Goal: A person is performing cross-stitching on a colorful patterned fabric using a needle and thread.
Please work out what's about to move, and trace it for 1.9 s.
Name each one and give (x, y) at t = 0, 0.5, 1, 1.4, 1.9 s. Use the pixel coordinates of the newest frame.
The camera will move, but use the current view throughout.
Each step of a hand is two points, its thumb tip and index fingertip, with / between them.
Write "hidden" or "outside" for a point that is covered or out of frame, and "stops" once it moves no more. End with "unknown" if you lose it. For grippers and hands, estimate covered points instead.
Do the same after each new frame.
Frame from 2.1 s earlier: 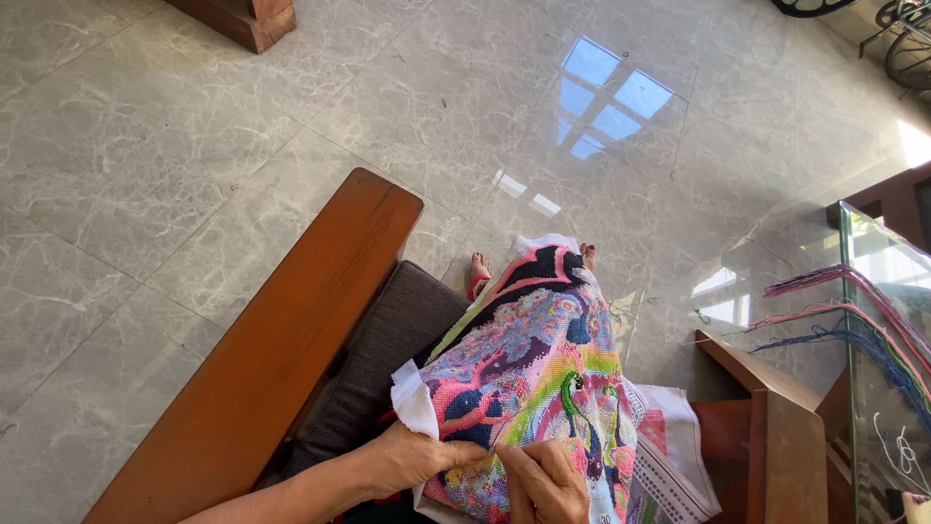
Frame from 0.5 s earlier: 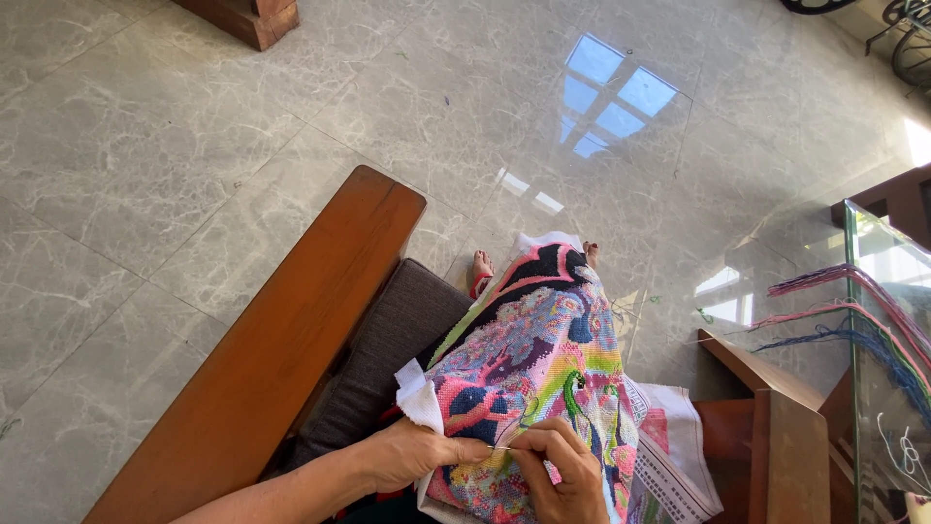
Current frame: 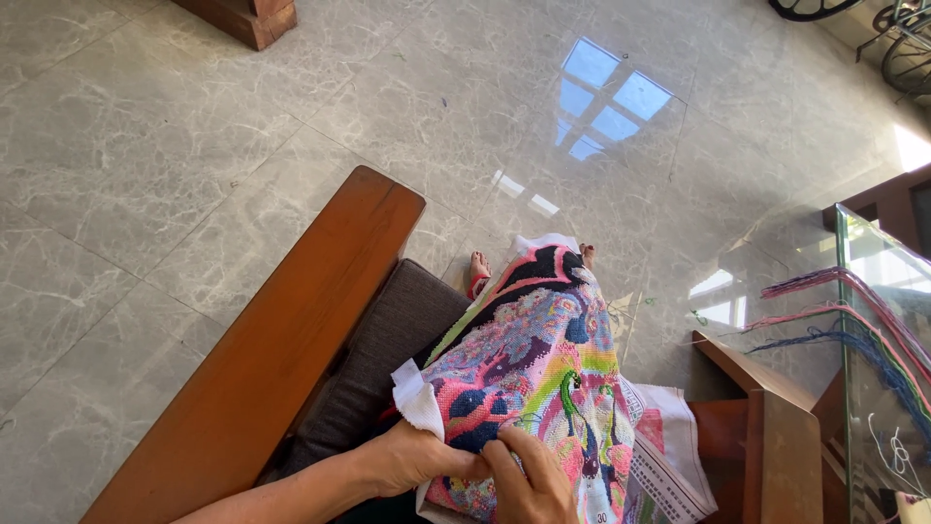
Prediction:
needle with dark blue thread: (484, 456) (493, 462) (502, 468) (500, 458) (499, 458)
left hand: (495, 468)/(493, 444) (489, 464)/(494, 442) (502, 467)/(503, 438) (502, 464)/(508, 426) (500, 465)/(508, 420)

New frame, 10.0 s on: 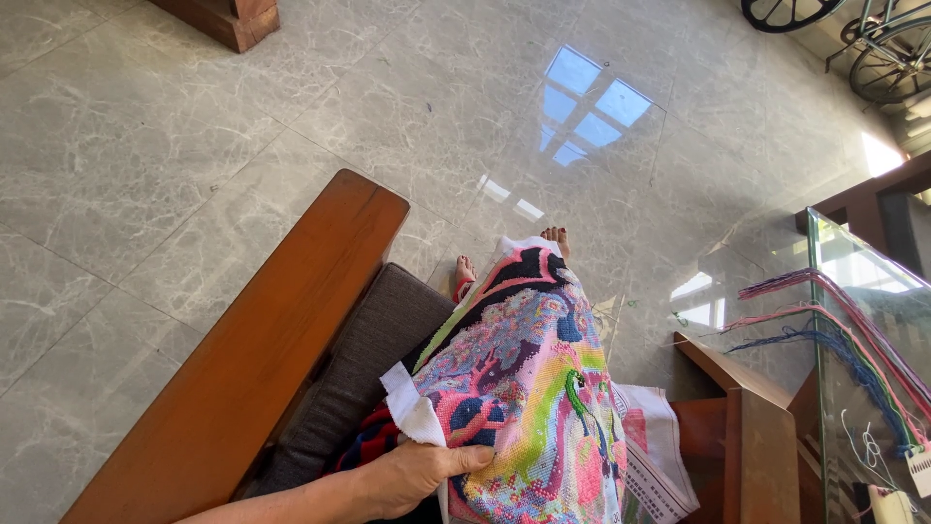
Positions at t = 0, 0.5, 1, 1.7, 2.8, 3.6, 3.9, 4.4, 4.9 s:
needle with dark blue thread: hidden hidden hidden hidden (505, 471) (673, 482) (617, 448) (488, 453) (486, 454)
left hand: (492, 448)/(499, 412) (493, 448)/(496, 417) (499, 461)/(507, 448) (492, 453)/(491, 422) (500, 463)/(502, 436) (425, 421)/(481, 449) (486, 460)/(474, 447) (489, 459)/(458, 463) (488, 453)/(484, 416)

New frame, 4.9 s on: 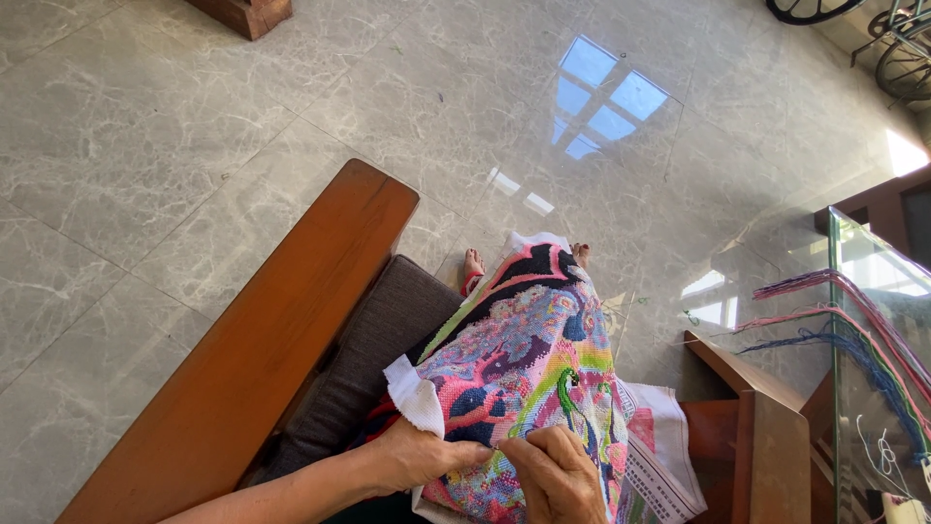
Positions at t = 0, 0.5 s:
left hand: (497, 446)/(493, 409) (494, 449)/(474, 433)

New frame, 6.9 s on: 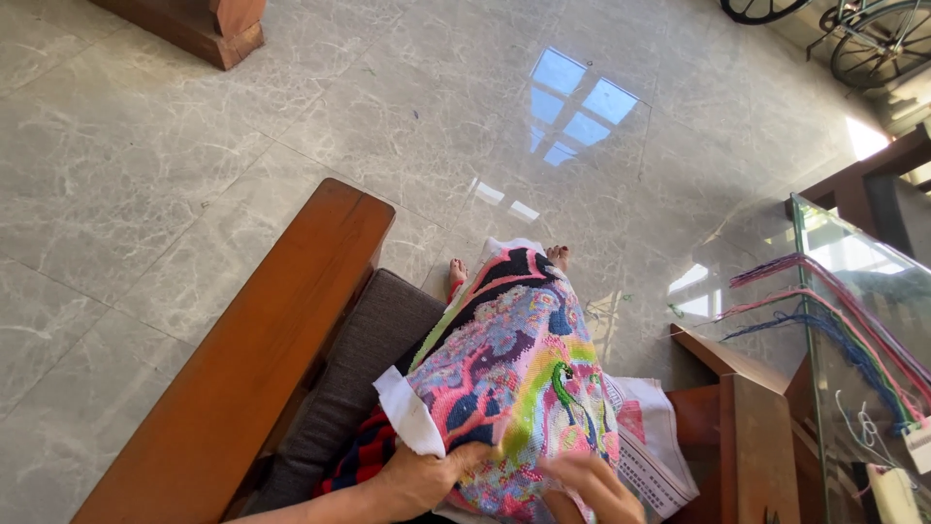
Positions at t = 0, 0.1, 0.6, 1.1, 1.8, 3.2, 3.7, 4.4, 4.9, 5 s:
needle with dark blue thread: hidden (502, 449) (530, 426) (553, 469) (486, 447) (487, 447) (484, 441) (482, 440) (478, 436) (482, 432)
left hand: (499, 450)/(486, 421) (494, 449)/(492, 418) (468, 414)/(467, 385) (465, 408)/(461, 376) (485, 446)/(478, 408) (488, 447)/(480, 410) (478, 432)/(477, 414) (478, 434)/(492, 434) (478, 438)/(492, 438) (479, 448)/(494, 429)
right hand: (525, 466)/(528, 444) (508, 459)/(511, 434) (550, 427)/(549, 431) (665, 451)/(646, 458) (496, 440)/(495, 443) (496, 450)/(493, 438) (491, 446)/(492, 437) (489, 448)/(493, 433) (483, 442)/(492, 438) (490, 438)/(497, 434)

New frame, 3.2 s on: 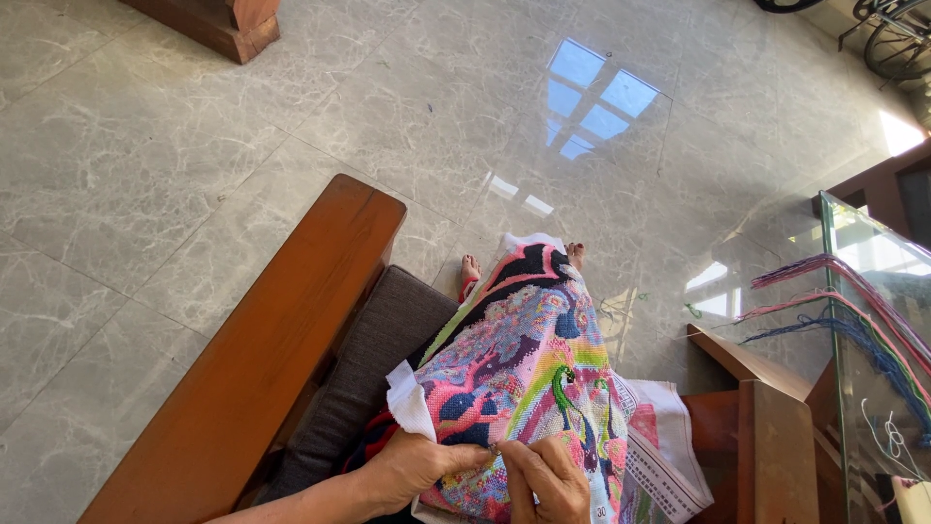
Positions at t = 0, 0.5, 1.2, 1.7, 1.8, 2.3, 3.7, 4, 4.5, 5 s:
needle with dark blue thread: (495, 450) (491, 444) (489, 442) (486, 438) (489, 434) (495, 426) (558, 418) (499, 444) stops
left hand: (495, 450)/(487, 411) (485, 434)/(485, 416) (486, 436)/(500, 436) (485, 440)/(499, 439) (486, 451)/(502, 431) (493, 459)/(488, 426) (490, 452)/(484, 421) (494, 447)/(492, 412) (496, 446)/(497, 408) (489, 440)/(491, 413)
right hand: (504, 453)/(501, 441) (498, 449)/(499, 440) (497, 451)/(501, 436) (491, 444)/(500, 440) (498, 441)/(504, 436) (494, 439)/(492, 435) (568, 424)/(555, 421) (514, 450)/(507, 437) (504, 450)/(501, 434) (505, 449)/(501, 442)

